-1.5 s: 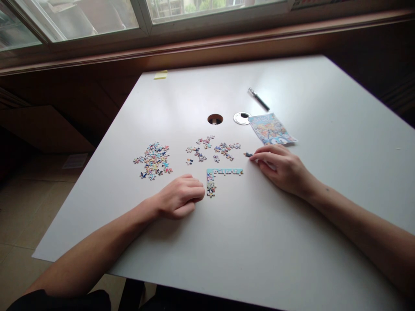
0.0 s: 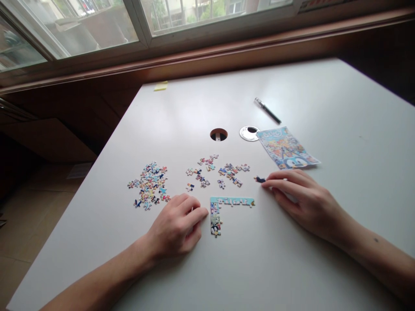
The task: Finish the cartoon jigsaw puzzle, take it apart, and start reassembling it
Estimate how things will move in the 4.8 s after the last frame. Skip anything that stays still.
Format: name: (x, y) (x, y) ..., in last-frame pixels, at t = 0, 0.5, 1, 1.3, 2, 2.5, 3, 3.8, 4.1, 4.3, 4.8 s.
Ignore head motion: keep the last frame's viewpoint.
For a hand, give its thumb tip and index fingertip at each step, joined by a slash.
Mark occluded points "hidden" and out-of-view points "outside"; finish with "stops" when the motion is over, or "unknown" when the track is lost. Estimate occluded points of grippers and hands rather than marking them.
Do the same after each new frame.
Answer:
small reddish jigsaw piece: (202, 162) (202, 162) (199, 160) (216, 237) (221, 258) (219, 248) stops
left hand: (196, 222)/(207, 217) (197, 170)/(196, 165) (197, 161)/(199, 160) (214, 243)/(213, 243) (214, 259)/(218, 256) (213, 249)/(216, 245) (212, 248)/(215, 247) (212, 248)/(218, 252) stops
right hand: (274, 191)/(264, 188) (276, 191)/(265, 189) (276, 193)/(264, 189) (278, 200)/(272, 197) (242, 267)/(226, 261) (243, 259)/(223, 250) (242, 260)/(220, 250) stops

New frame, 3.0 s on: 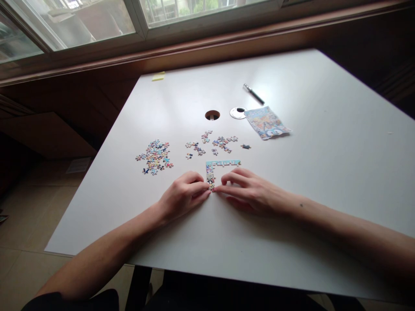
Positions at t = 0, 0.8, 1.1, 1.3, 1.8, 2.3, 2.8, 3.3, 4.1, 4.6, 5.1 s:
left hand: (208, 192)/(211, 192) (208, 191)/(213, 192) (208, 191)/(213, 192) (208, 191)/(213, 192) (208, 191)/(213, 191) (207, 190)/(212, 191) (212, 190)/(215, 173) (210, 189)/(216, 173) (194, 175)/(195, 164) stops
right hand: (230, 198)/(214, 191) (230, 197)/(212, 190) (230, 197)/(212, 189) (229, 197)/(212, 190) (229, 196)/(214, 190) (236, 182)/(226, 177) (242, 165)/(237, 164) stops

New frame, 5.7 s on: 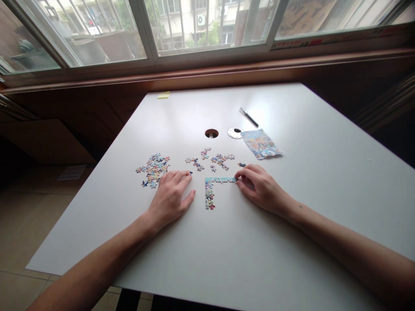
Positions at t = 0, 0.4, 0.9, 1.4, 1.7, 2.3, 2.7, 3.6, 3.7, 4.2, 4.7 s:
left hand: (193, 190)/(195, 179) (193, 190)/(195, 179) (193, 190)/(194, 180) (193, 190)/(194, 179) (193, 190)/(195, 179) (185, 182)/(190, 173) stops

